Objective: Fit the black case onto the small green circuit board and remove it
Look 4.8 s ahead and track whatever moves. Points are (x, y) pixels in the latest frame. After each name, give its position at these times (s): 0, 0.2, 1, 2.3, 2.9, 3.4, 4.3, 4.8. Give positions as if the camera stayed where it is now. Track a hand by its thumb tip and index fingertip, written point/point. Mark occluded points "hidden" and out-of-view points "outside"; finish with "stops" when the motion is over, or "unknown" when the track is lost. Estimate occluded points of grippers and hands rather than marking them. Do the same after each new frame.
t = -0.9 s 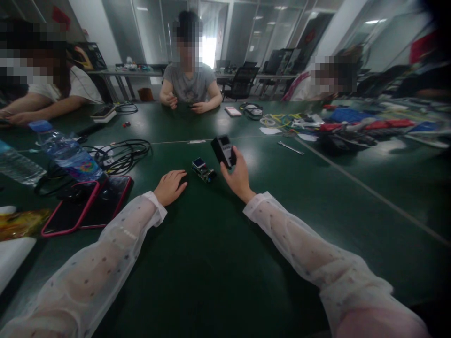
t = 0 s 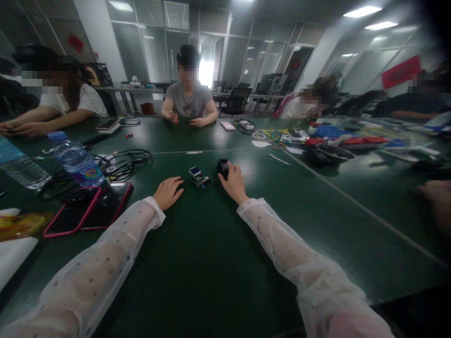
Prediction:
black plastic case: (224, 169) (224, 169) (202, 173) (199, 180) (199, 182) (199, 182) (193, 185) (199, 179)
left hand: (183, 190)/(184, 183) (183, 190)/(183, 183) (183, 190)/(184, 183) (183, 190)/(183, 173) (183, 190)/(185, 174) (186, 191)/(181, 171) stops
right hand: (221, 175)/(228, 163) (222, 175)/(226, 165) (206, 182)/(206, 167) (204, 185)/(203, 175) (205, 185)/(207, 177) (206, 186)/(206, 177) (204, 187)/(202, 180) (205, 181)/(207, 178)

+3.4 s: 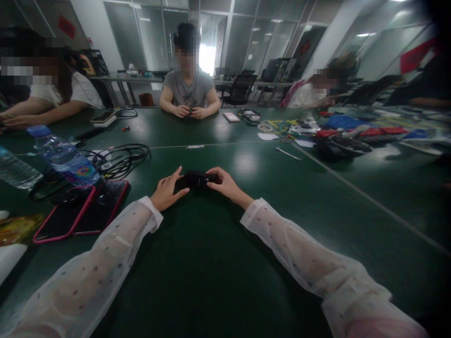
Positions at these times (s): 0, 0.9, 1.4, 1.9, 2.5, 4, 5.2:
black plastic case: (200, 179) (194, 183) (200, 176) (202, 175) (209, 169) (228, 164) (228, 162)
left hand: (186, 189)/(181, 167) (184, 183)/(181, 172) (183, 183)/(181, 171) (182, 181)/(181, 171) (186, 189)/(187, 181) stops
right hand: (208, 184)/(208, 174) (206, 185)/(204, 177) (207, 178)/(209, 174) (207, 178)/(210, 169) (212, 178)/(215, 162) (229, 171)/(232, 159) (230, 169)/(233, 158)

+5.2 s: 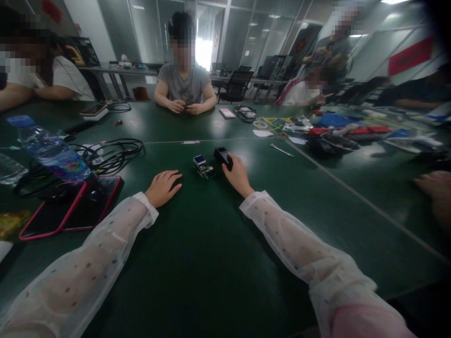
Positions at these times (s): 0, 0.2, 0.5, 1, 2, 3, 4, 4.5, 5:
black plastic case: (223, 158) (224, 154) (211, 157) (204, 164) (201, 169) (199, 173) (201, 170) stops
right hand: (225, 165)/(228, 153) (225, 162)/(230, 149) (214, 169)/(219, 153) (206, 175)/(209, 158) (205, 176)/(205, 166) (206, 180)/(203, 169) (207, 174)/(207, 167) (209, 171)/(208, 168) (205, 179)/(207, 160)

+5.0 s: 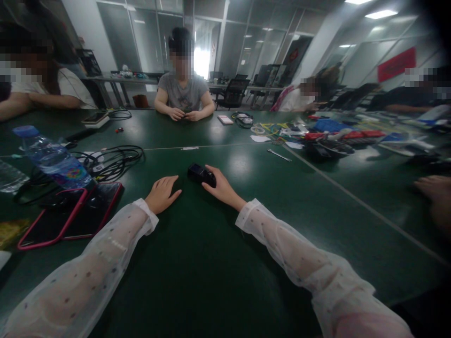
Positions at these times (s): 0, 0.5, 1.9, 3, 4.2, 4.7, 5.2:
black plastic case: (202, 176) (203, 174) (224, 164) (222, 167) (203, 173) (199, 179) (201, 180)
right hand: (204, 184)/(206, 166) (206, 182)/(208, 166) (223, 169)/(230, 160) (222, 173)/(227, 162) (206, 184)/(208, 168) (204, 186)/(202, 173) (208, 187)/(206, 174)

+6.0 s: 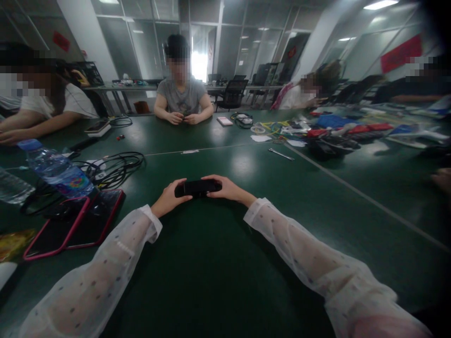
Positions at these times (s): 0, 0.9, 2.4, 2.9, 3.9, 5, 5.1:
black plastic case: (198, 188) (202, 181) (200, 180) (200, 182) (200, 178) (205, 168) (213, 163)
left hand: (191, 196)/(187, 179) (176, 190)/(176, 181) stops
right hand: (209, 195)/(202, 179) (210, 181)/(210, 178) (205, 190)/(206, 171) (205, 190)/(205, 171) (206, 190)/(203, 172) (211, 182)/(211, 164) (216, 177)/(220, 158)

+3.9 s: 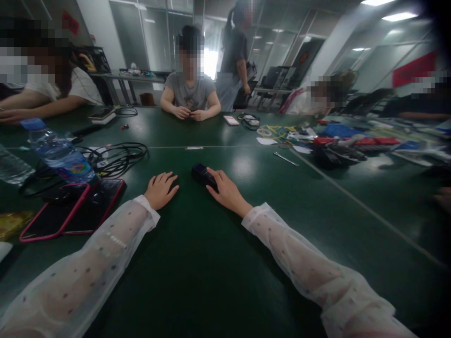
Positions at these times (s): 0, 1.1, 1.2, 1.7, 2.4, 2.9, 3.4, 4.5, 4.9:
black plastic case: (204, 176) (210, 165) (219, 161) (228, 167) (228, 167) (226, 168) (210, 168) (206, 177) (201, 182)
right hand: (209, 187)/(208, 169) (215, 180)/(217, 162) (221, 175)/(226, 157) (228, 175)/(231, 164) (228, 176)/(231, 164) (230, 176)/(231, 164) (217, 179)/(216, 163) (212, 179)/(212, 173) (208, 192)/(204, 179)

